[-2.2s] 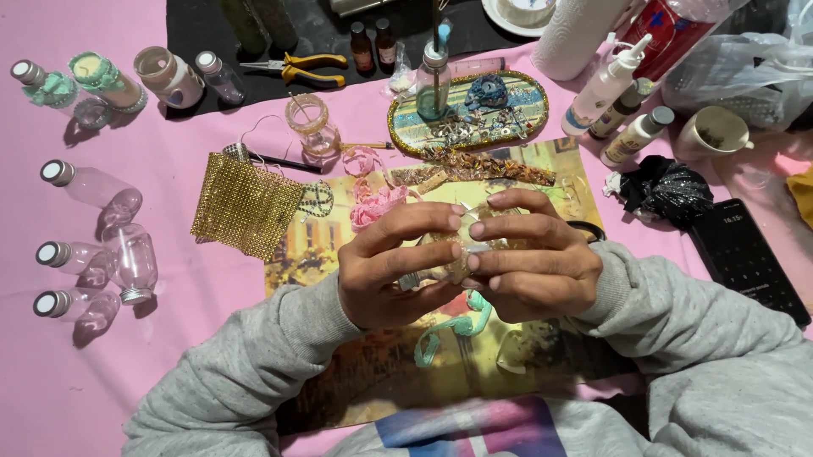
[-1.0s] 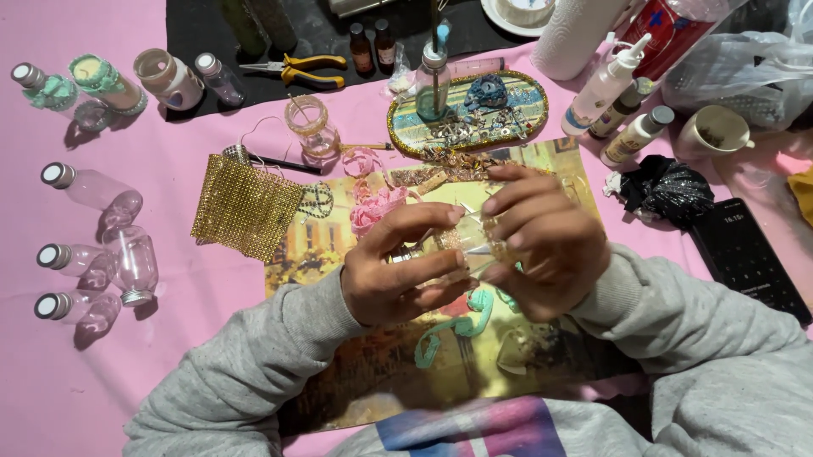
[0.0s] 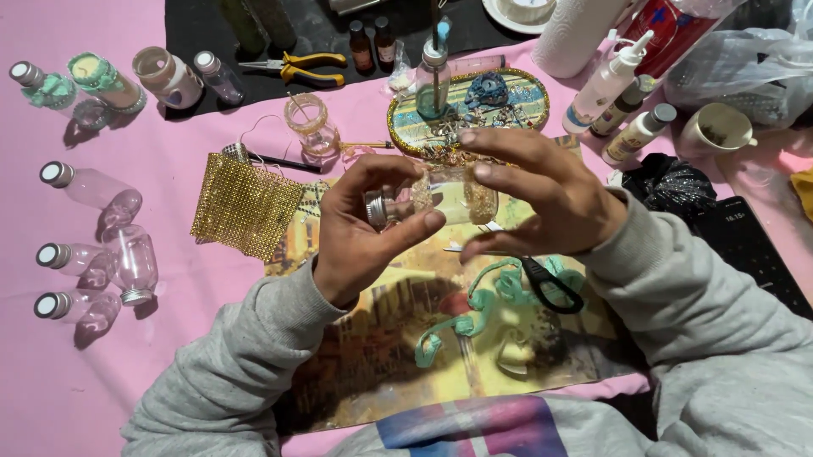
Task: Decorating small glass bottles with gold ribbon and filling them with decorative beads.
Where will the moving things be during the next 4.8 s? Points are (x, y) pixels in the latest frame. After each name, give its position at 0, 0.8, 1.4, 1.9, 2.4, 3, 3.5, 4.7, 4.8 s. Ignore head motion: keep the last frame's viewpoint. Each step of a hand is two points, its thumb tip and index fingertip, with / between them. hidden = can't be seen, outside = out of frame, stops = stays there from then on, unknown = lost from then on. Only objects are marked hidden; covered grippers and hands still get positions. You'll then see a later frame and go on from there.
capped bottle with gold ribbon bands: (438, 198) (448, 198) (451, 200) (450, 201) (448, 191) (420, 176) (236, 95) (158, 113) (159, 115)
left hand: (437, 222)/(417, 175) (449, 244)/(424, 149) (443, 242)/(432, 169) (442, 241)/(432, 170) (439, 264)/(412, 137) (392, 181)/(383, 126) (223, 63)/(218, 27) (138, 89)/(155, 62) (136, 92)/(149, 63)
right hand: (469, 262)/(482, 176) (463, 229)/(492, 159) (468, 232)/(492, 155) (467, 234)/(489, 156) (475, 226)/(486, 136) (467, 175)/(427, 156) (471, 166)/(429, 162) (468, 175)/(427, 179) (468, 175)/(427, 179)

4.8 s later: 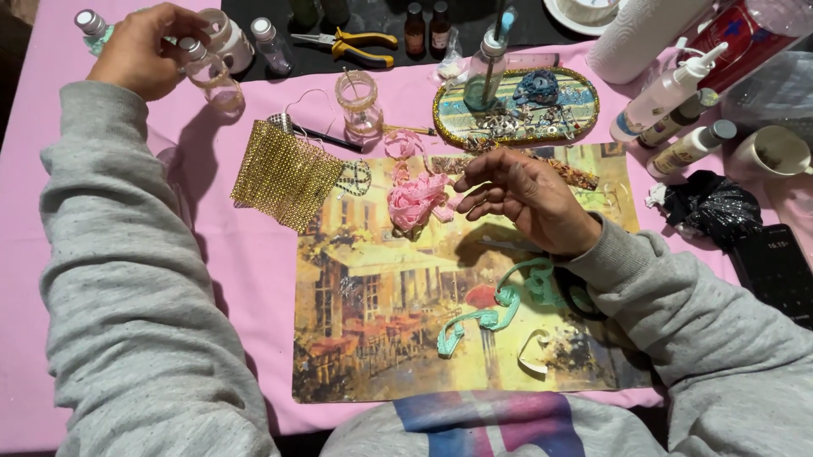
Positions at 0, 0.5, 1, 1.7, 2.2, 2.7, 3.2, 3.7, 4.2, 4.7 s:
capped bottle with gold ribbon bands: (212, 79) (163, 96) (134, 96) (142, 103) stops
open glass jar with gold trim: (360, 105) (360, 105) (360, 105) (360, 105) (362, 103) (220, 46) (180, 87) (185, 92) (189, 98) (189, 98)
left hand: (188, 55)/(204, 27) (147, 76)/(147, 39) (100, 73)/(112, 45) (354, 84)/(348, 46) (368, 114)/(370, 56) (225, 53)/(198, 12) (187, 100)/(159, 33) (188, 98)/(158, 35) (158, 71)/(119, 25) unknown
right hand: (519, 171)/(472, 170) (519, 174)/(473, 172) (519, 170)/(474, 171) (486, 197)/(487, 207) (495, 192)/(486, 201) (491, 197)/(478, 201) (489, 195)/(475, 199) (490, 196)/(475, 199) (491, 196)/(478, 200) (489, 193)/(486, 203)

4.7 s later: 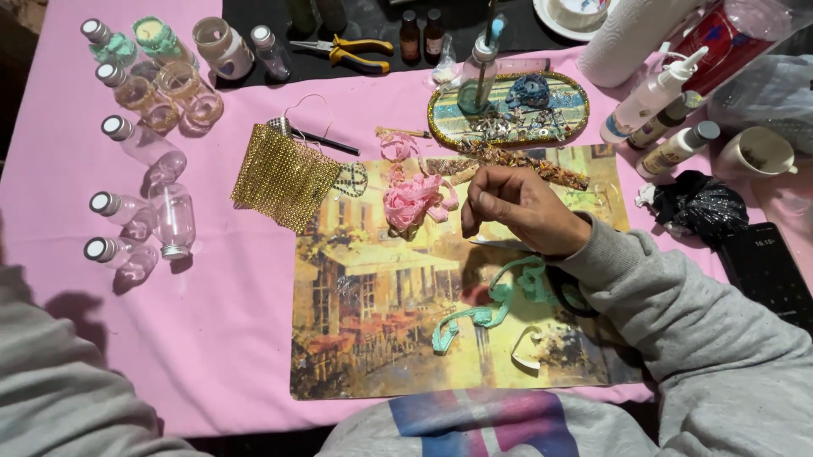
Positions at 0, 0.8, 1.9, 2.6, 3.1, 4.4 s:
mint green lace ribbon: (499, 296) (519, 315) (514, 313) (541, 328) stops
gold glitter ribbon strip: (527, 163) (527, 163) (512, 179) (489, 175) (486, 153) (487, 178)
clear bottle with silver cap: (174, 220) (174, 220) (174, 220) (174, 220) (174, 220) (156, 232)
right hand: (480, 199)/(478, 209) (512, 191)/(492, 170) (523, 200)/(533, 194) (504, 183)/(516, 173) (510, 175)/(518, 164) (487, 197)/(500, 176)

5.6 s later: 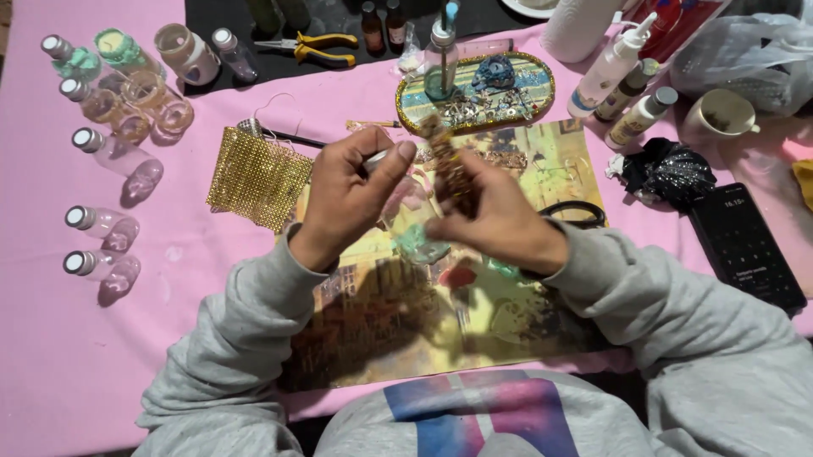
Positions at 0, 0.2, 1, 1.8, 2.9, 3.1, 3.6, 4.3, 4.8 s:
gold glitter ribbon strip: (450, 171) (448, 185) (433, 183) (486, 125) (529, 87) (523, 97) (481, 103) (493, 230) (493, 230)
clear bottle with silver cap: (409, 209) (407, 226) (408, 227) (374, 181) (471, 163) (452, 163) (405, 164) (413, 171) (408, 181)
crumpled white tissue: (616, 165) (616, 165) (616, 165) (616, 165) (616, 165) (616, 165) (616, 165) (633, 162) (643, 161)
left hand: (411, 153)/(397, 179) (405, 164)/(400, 181) (415, 172)/(418, 186) (416, 200)/(397, 160) (464, 251)/(460, 277) (460, 258)/(451, 220) (443, 199)/(430, 179) (441, 191)/(429, 178) (425, 184)/(431, 189)
right hand: (430, 219)/(434, 184) (428, 212)/(420, 180) (417, 242)/(407, 181) (462, 143)/(472, 148) (502, 121)/(511, 102) (484, 139)/(508, 113) (483, 165)/(487, 149) (605, 177)/(613, 168) (659, 153)/(664, 141)

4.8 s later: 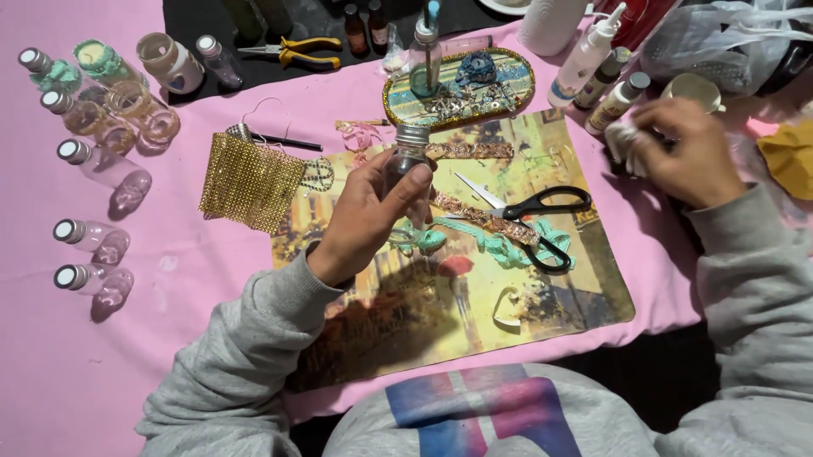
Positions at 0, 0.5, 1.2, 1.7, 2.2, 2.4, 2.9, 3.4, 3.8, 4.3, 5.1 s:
clear bottle with silver cap: (408, 170) (426, 196) (425, 204) (419, 200) (412, 187) (409, 199) (417, 204) (417, 200) (409, 202) (410, 207) (420, 210)
crumpled white tissue: (626, 143) (439, 184) (420, 205) (431, 249) (401, 205) (410, 253) (418, 206) (414, 230) (407, 315) (454, 167) (430, 179)
left hand: (422, 175)/(427, 180) (401, 159)/(452, 187) (405, 166)/(438, 196) (404, 159)/(443, 188) (382, 149)/(423, 183) (389, 146)/(433, 180) (392, 153)/(430, 178) (399, 159)/(435, 187) (392, 152)/(427, 175) (392, 153)/(430, 179) (407, 164)/(436, 189)
right hand: (640, 137)/(643, 125) (491, 206)/(462, 183) (445, 241)/(426, 220) (469, 249)/(444, 241) (451, 250)/(410, 227) (452, 282)/(428, 267) (446, 243)/(422, 225) (445, 245)/(424, 224) (440, 307)/(420, 302) (474, 188)/(456, 160) (441, 231)/(428, 208)

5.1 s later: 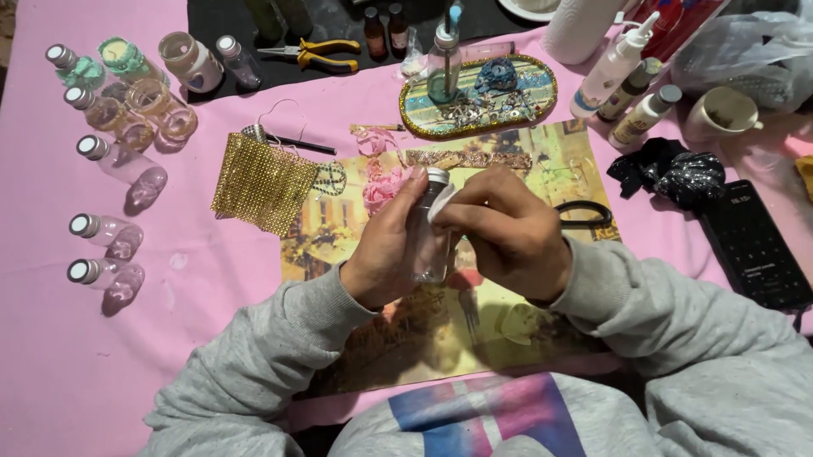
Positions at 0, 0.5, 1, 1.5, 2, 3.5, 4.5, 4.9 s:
clear bottle with silver cap: (429, 226) (418, 210) (427, 215) (432, 225) (430, 225) (433, 228) (419, 215) (417, 205)
crumpled white tissue: (441, 206) (447, 239) (423, 247) (429, 219) (481, 141) (429, 213) (472, 180) (461, 203)
left hand: (418, 178)/(447, 206) (393, 155)/(441, 179) (405, 163)/(440, 190) (415, 173)/(447, 199) (409, 168)/(449, 193) (406, 182)/(443, 183) (409, 182)/(426, 180) (383, 162)/(437, 171)
right hand: (450, 252)/(437, 229) (479, 248)/(453, 244) (455, 265)/(431, 246) (447, 275)/(430, 241) (499, 147)/(497, 144) (450, 252)/(430, 228) (483, 147)/(468, 151) (462, 186)/(450, 179)

